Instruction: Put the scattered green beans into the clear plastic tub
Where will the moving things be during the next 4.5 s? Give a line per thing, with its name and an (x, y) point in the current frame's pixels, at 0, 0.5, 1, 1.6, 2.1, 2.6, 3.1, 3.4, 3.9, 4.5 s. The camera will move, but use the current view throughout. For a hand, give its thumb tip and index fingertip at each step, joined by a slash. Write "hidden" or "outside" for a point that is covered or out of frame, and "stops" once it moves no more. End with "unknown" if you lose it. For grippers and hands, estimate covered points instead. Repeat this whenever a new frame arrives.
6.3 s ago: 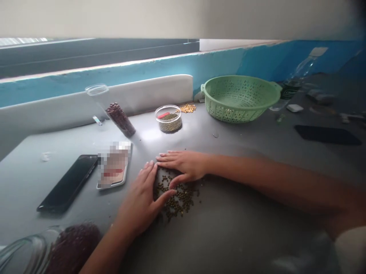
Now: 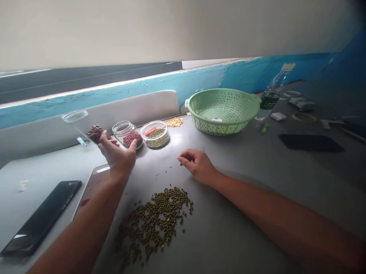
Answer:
clear round plastic tub: (155, 135) (160, 136) (151, 148) (138, 167) (113, 155) (152, 162) stops
pile of loose green beans: (156, 221) (150, 215) (139, 232) (142, 232) (146, 227) (139, 238) (161, 225) (166, 225) (160, 212) (164, 212)
left hand: (141, 142)/(113, 132) (160, 144)/(154, 145) unknown
right hand: (177, 159)/(177, 161) (166, 232)/(152, 189) (152, 257)/(141, 230) (144, 224)/(148, 203) (147, 211)/(137, 180) (160, 260)/(143, 219) (161, 229)/(169, 200) (162, 252)/(166, 203) (156, 234)/(158, 215) (160, 226)/(173, 221)

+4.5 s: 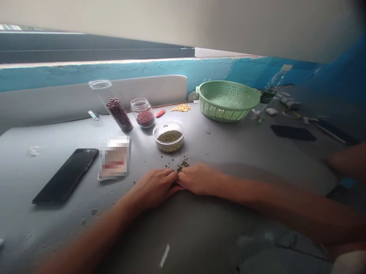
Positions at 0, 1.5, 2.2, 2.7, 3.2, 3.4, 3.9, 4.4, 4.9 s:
clear round plastic tub: (169, 136) (169, 136) (169, 136) (169, 136) (176, 133) stops
pile of loose green beans: (178, 175) (172, 183) (172, 183) (172, 183) (182, 181) (182, 181) (172, 185) (169, 181) (159, 197)
left hand: (184, 188)/(173, 188) (172, 110)/(168, 111) (169, 118)/(169, 118) (154, 137)/(150, 131) (170, 174)/(174, 160) (171, 181)/(179, 168) (156, 219)/(154, 177) (175, 186)/(176, 162) (139, 206)/(137, 180)
right hand: (177, 183)/(186, 182) (165, 112)/(166, 122) (172, 125)/(169, 127) (180, 127)/(178, 122) (192, 150)/(190, 143) (186, 179)/(176, 158) (182, 185)/(170, 160) (191, 209)/(172, 182) (170, 216)/(144, 189)

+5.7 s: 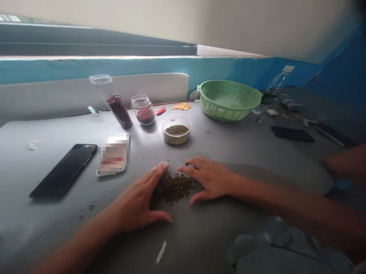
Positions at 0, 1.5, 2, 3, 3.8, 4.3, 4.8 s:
pile of loose green beans: (176, 187) (174, 186) (186, 181) (186, 181) (182, 186) (177, 178) (178, 175)
left hand: (170, 217)/(168, 165) (173, 187)/(179, 166) (180, 190)/(183, 173) (180, 213)/(186, 175) (169, 213)/(177, 183) (176, 185)/(170, 180) (172, 179)/(166, 183)
right hand: (186, 203)/(176, 172) (167, 190)/(175, 183) (164, 111)/(174, 123) (165, 118)/(168, 120) (184, 200)/(177, 170) (179, 179)/(185, 175) (177, 170)/(188, 173)

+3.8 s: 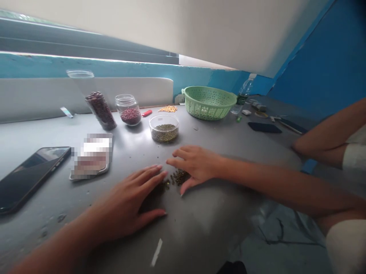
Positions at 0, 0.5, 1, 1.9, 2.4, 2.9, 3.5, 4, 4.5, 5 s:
pile of loose green beans: (174, 180) (169, 173) (169, 170) (168, 172) (168, 172) (168, 172) (177, 170) (173, 171) (168, 174) (149, 182)
left hand: (162, 209)/(169, 176) (168, 180)/(161, 177) (164, 175)/(156, 181) (166, 114)/(160, 115) (168, 120)/(167, 118) (150, 167)/(142, 156) (170, 170)/(159, 149) (164, 186)/(163, 157) (164, 187)/(161, 163) (143, 170)/(144, 174)
right hand: (177, 193)/(168, 165) (171, 173)/(176, 171) (168, 165)/(180, 168) (164, 109)/(163, 113) (165, 113)/(165, 116) (164, 151)/(161, 155) (175, 146)/(168, 146) (178, 157)/(166, 149) (174, 177)/(169, 158) (150, 174)/(158, 174)

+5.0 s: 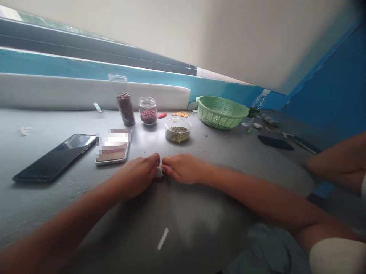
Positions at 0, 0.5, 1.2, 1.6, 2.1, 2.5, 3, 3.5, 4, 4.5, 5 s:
pile of loose green beans: (160, 175) (179, 174) (160, 180) (164, 187) (161, 183) (159, 184) (161, 184) (188, 174) stops
left hand: (156, 163)/(156, 168) (178, 189)/(175, 158) (148, 140)/(158, 150) (153, 141)/(160, 152) (152, 201)/(141, 191) (162, 181)/(143, 181) (161, 183)/(143, 179) (168, 176)/(174, 164) (155, 196)/(180, 185) (157, 197)/(171, 190) (162, 175)/(171, 181)
right hand: (162, 168)/(168, 170) (182, 147)/(182, 152) (168, 205)/(149, 174) (168, 196)/(163, 194) (156, 197)/(160, 174) (161, 185)/(166, 181) (159, 180)/(174, 182) (165, 135)/(179, 146) (170, 118)/(173, 121) (174, 117)/(175, 119) (190, 152)/(190, 151)

